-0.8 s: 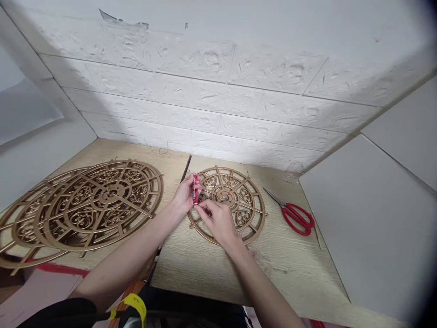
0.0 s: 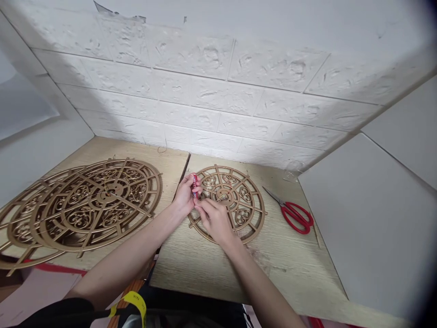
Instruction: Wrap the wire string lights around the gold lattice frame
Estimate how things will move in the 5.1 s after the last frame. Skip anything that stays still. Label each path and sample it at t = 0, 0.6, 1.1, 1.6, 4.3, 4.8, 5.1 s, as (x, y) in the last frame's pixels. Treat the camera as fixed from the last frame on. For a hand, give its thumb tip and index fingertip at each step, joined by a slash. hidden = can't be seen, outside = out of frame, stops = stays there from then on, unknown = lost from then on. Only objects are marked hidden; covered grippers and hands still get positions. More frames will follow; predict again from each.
small red patterned tube: (195, 188) (200, 192) (206, 202) (207, 202) (204, 197) stops
left hand: (197, 174)/(196, 176) (206, 174)/(204, 174) (220, 185)/(217, 187) (221, 186)/(219, 184) (215, 181)/(211, 181) stops
right hand: (198, 205)/(193, 207) (224, 190)/(222, 183) (224, 189)/(217, 183) (226, 187)/(223, 188) unknown

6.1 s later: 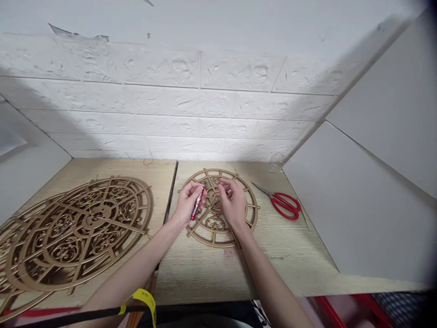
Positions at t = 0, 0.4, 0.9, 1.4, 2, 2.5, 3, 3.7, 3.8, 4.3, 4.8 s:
small red patterned tube: (197, 204) (197, 205) (197, 205) (197, 205) (196, 203) (197, 206) (197, 206) (198, 206) (198, 205) (189, 198) (188, 199)
thin gold wire string: (213, 200) (211, 191) (211, 190) (208, 191) (206, 193) (208, 191) (210, 189) (212, 190) (212, 189) (206, 186) (209, 196)
left hand: (206, 187)/(203, 187) (205, 186)/(203, 187) (205, 186)/(203, 187) (205, 186)/(202, 187) (202, 186)/(201, 186) (207, 188)/(204, 189) (208, 189)/(205, 190) (209, 189)/(205, 189) (207, 187)/(204, 188) (192, 181)/(190, 180) (192, 181)/(191, 181)
right hand: (220, 185)/(217, 182) (217, 188)/(213, 190) (216, 188)/(214, 186) (213, 191)/(208, 190) (208, 195)/(204, 197) (212, 192)/(209, 189) (215, 189)/(210, 188) (218, 188)/(215, 187) (217, 189)/(212, 188) (217, 188)/(217, 178) (213, 207)/(211, 202)

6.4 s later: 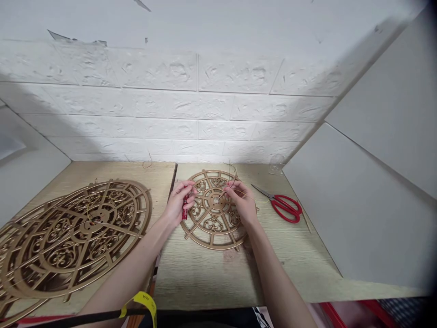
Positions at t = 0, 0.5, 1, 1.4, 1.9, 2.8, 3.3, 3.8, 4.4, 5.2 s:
small red patterned tube: (185, 204) (200, 201) (199, 199) (200, 198) (201, 197) (196, 201) (186, 212) (174, 203) (190, 196) (209, 197)
thin gold wire string: (230, 176) (227, 176) (235, 176) (238, 179) (238, 184) (208, 195) (202, 189) (182, 178) (207, 190) (212, 198)
left hand: (194, 186)/(194, 184) (211, 202)/(213, 199) (209, 201)/(213, 194) (205, 202)/(212, 196) (211, 206)/(215, 201) (210, 200)/(208, 202) (201, 189)/(196, 188) (181, 177)/(178, 177) (205, 191)/(203, 192) (211, 204)/(212, 207)
right hand: (226, 186)/(228, 185) (223, 188)/(225, 185) (234, 184)/(233, 181) (234, 183)/(228, 189) (247, 178)/(241, 181) (273, 182)/(273, 175) (264, 180)/(264, 175) (262, 180)/(262, 176) (218, 191)/(214, 186) (214, 200)/(214, 196)

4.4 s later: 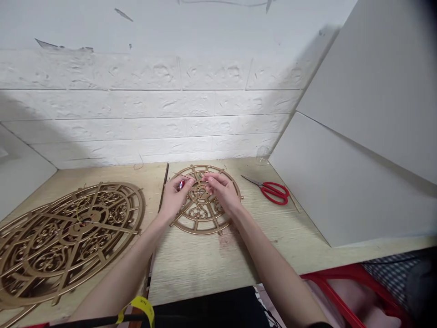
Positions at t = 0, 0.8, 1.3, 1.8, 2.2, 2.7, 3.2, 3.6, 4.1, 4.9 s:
small red patterned tube: (182, 185) (201, 187) (188, 184) (197, 186) (198, 189) (200, 188) (180, 186) stops
thin gold wire string: (198, 178) (204, 186) (202, 184) (202, 185) (204, 187) (205, 188) (195, 175) (191, 178) (194, 181) (194, 183)
left hand: (195, 179)/(194, 181) (204, 193)/(205, 196) (195, 184)/(193, 175) (201, 189)/(200, 177) (205, 191)/(207, 178) (206, 192)/(207, 191) (179, 171)/(173, 170) stops
right hand: (208, 177)/(204, 174) (205, 186)/(205, 183) (206, 182)/(206, 180) (203, 186)/(203, 185) (204, 188)/(206, 186) (204, 189)/(208, 187) (212, 175)/(211, 180) (202, 191)/(192, 184) (206, 186)/(200, 185) (201, 189)/(200, 191)

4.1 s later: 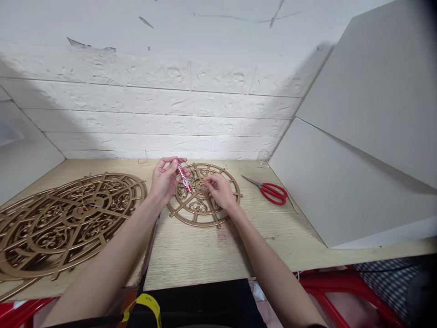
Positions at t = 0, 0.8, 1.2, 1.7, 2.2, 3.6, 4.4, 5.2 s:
thin gold wire string: (196, 176) (196, 178) (204, 167) (208, 165) (191, 165) (178, 170) (181, 172) (183, 170)
left hand: (180, 159)/(176, 160) (183, 161)/(178, 162) (179, 160)/(174, 163) (175, 163)/(171, 165) (171, 160)/(166, 163) (177, 169)/(174, 169) stops
right hand: (207, 184)/(201, 182) (202, 186)/(201, 187) (222, 168)/(222, 172) (250, 158)/(251, 161) (255, 156)/(256, 157) (190, 190)/(191, 197) (190, 190)/(191, 196) (206, 177)/(200, 174)

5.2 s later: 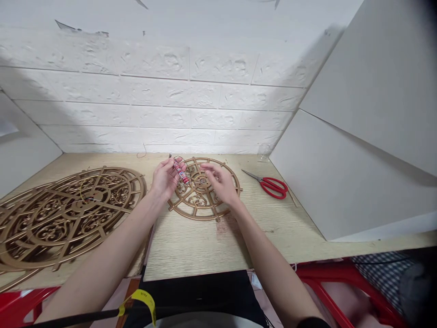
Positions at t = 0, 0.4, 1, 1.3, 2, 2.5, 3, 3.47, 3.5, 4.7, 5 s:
small red patterned tube: (181, 172) (183, 174) (185, 176) (186, 177) (189, 179) (189, 179) (188, 179) (187, 178) (187, 178) (180, 174) (180, 174)
thin gold wire string: (182, 163) (194, 178) (197, 179) (198, 178) (198, 176) (199, 177) (200, 174) (199, 174) (199, 174) (206, 161) (206, 161)
left hand: (175, 160)/(173, 159) (179, 156)/(176, 158) (184, 157)/(178, 159) (185, 157)/(179, 160) (189, 160)/(183, 161) (189, 160)/(183, 160) (188, 159)/(183, 160) (187, 158)/(182, 160) (187, 158)/(182, 160) (176, 161)/(174, 161) (175, 162)/(174, 161)
right hand: (206, 171)/(200, 168) (196, 182)/(190, 183) (200, 180)/(194, 177) (200, 180)/(198, 172) (201, 181)/(196, 182) (202, 181)/(198, 181) (206, 179)/(202, 179) (207, 179)/(202, 177) (207, 178)/(202, 177) (236, 154)/(236, 151) (238, 153)/(239, 154)

